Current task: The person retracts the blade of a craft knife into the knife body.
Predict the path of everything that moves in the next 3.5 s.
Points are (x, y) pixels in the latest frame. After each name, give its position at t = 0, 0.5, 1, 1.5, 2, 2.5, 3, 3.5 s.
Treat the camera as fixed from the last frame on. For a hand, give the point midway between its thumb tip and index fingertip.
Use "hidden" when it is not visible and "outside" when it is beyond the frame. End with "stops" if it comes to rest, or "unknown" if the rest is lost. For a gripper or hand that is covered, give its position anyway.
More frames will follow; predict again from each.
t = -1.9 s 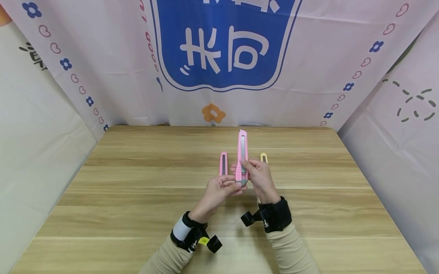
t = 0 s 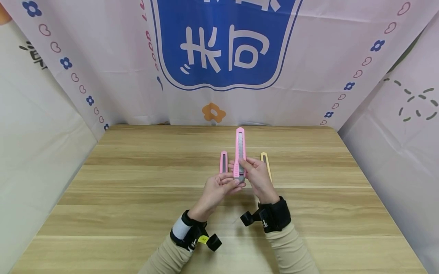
pink craft knife: (240, 155) (241, 156) (241, 155) (241, 154) (238, 152) (244, 153) (283, 162) (293, 170)
right hand: (232, 158) (232, 159) (232, 159) (229, 158) (231, 158) (237, 159) (276, 166) (286, 175)

